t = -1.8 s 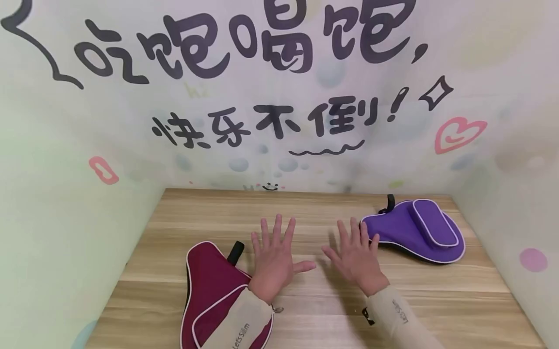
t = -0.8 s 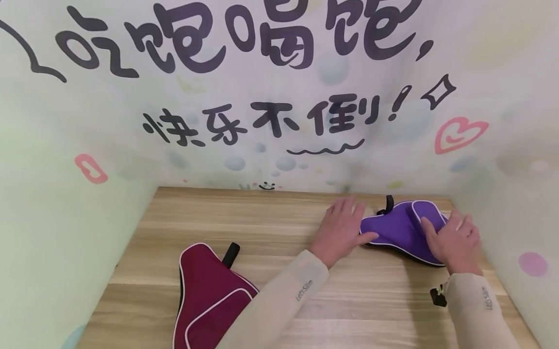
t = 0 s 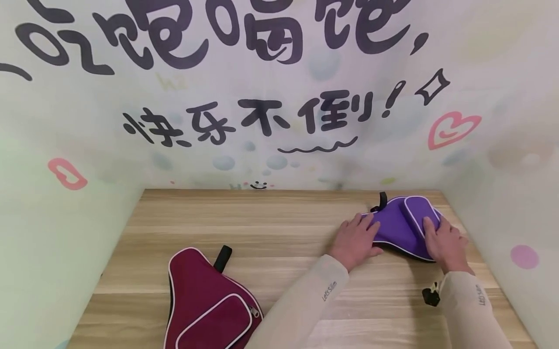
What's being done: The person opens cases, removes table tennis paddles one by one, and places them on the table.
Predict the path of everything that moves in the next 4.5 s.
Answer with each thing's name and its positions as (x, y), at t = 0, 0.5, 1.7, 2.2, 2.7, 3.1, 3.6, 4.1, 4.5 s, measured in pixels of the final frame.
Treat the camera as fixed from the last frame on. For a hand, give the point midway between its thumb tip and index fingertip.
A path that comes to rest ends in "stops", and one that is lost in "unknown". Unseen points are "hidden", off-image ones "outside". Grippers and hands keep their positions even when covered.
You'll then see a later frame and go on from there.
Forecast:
purple paddle case: (404, 227) (389, 230) (324, 267) (316, 271) (317, 274) (321, 281) stops
left hand: (380, 237) (366, 248) (339, 318) (335, 317) (333, 321) (320, 283) (322, 313) stops
right hand: (436, 217) (411, 214) (329, 237) (320, 243) (292, 228) (290, 234) (284, 234) (282, 235) (279, 238)

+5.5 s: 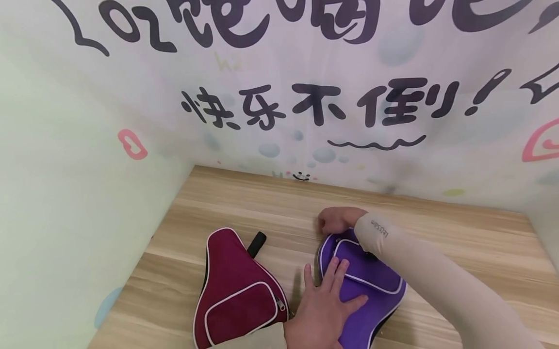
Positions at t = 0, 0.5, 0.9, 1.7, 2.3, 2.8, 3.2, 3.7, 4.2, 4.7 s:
purple paddle case: (361, 289) (361, 288) (360, 286) (358, 274) (351, 246) stops
left hand: (356, 325) (354, 324) (354, 323) (356, 313) (350, 275) unknown
right hand: (325, 235) (323, 233) (329, 232) (362, 219) (393, 225) (391, 264) (370, 297) (348, 320) (324, 313) (364, 293)

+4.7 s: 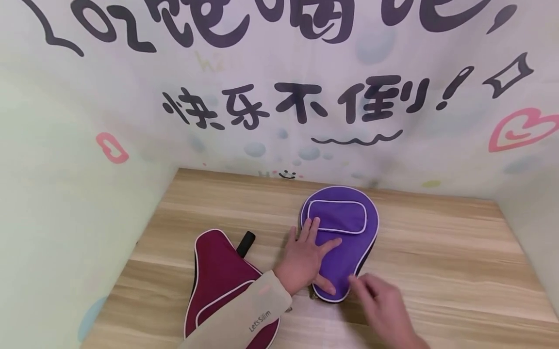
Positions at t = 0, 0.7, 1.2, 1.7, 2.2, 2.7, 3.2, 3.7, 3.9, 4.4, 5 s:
purple paddle case: (340, 238) (340, 238) (339, 240) (340, 241) (339, 241) (331, 240) (321, 244) (309, 242) (307, 242) hidden hidden
right hand: (351, 283) (376, 208) (372, 214) (373, 214) (372, 217) (370, 219) (370, 219) (370, 219) (370, 218) (358, 228) (335, 262)

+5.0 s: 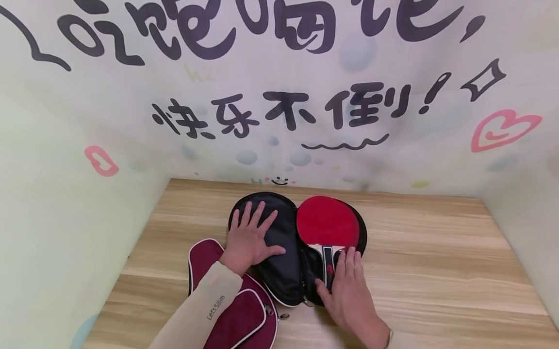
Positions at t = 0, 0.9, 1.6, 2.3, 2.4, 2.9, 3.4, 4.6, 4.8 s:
red paddle with blue and white handle: (328, 232) (352, 226) (461, 231) (467, 234) (465, 234) (468, 243) stops
red paddle with dark brown handle: hidden (328, 238) (328, 238) (328, 238) (328, 238) (328, 238) (328, 238) (337, 232) (340, 232)
right hand: (329, 266) (369, 251) (477, 256) (483, 266) (481, 271) (464, 257) (350, 257) (352, 267) (355, 261)

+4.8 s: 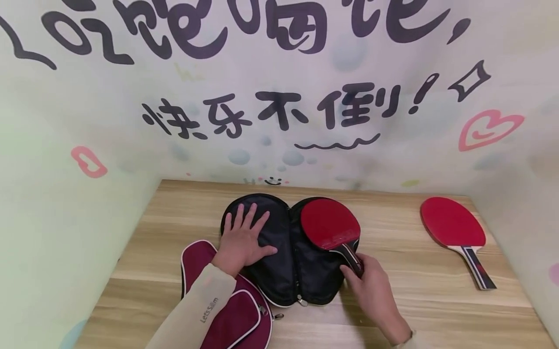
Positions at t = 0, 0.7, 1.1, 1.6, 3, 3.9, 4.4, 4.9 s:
purple paddle case: hidden hidden hidden hidden (293, 247) (316, 249) (324, 246) (320, 246)
red paddle with dark brown handle: (333, 231) (372, 218) (447, 214) (463, 227) stops
right hand: (349, 259) (393, 249) (461, 248) (483, 258) (355, 231) (359, 232) (357, 234) (354, 229)

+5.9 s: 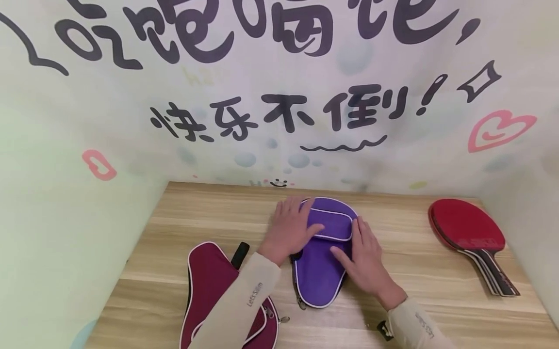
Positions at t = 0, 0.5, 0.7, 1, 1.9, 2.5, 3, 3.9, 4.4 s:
maroon paddle case: (222, 298) (222, 298) (222, 298) (222, 298) (225, 298) (231, 290) (270, 270) (315, 251) (314, 251)
left hand: (316, 211) (251, 192) (228, 205) (204, 226) (203, 253) (202, 240) (233, 216) (270, 213) (269, 214)
right hand: (341, 235) (268, 293) (255, 309) (250, 317) (248, 324) (258, 326) (304, 294) (352, 263) (363, 263)

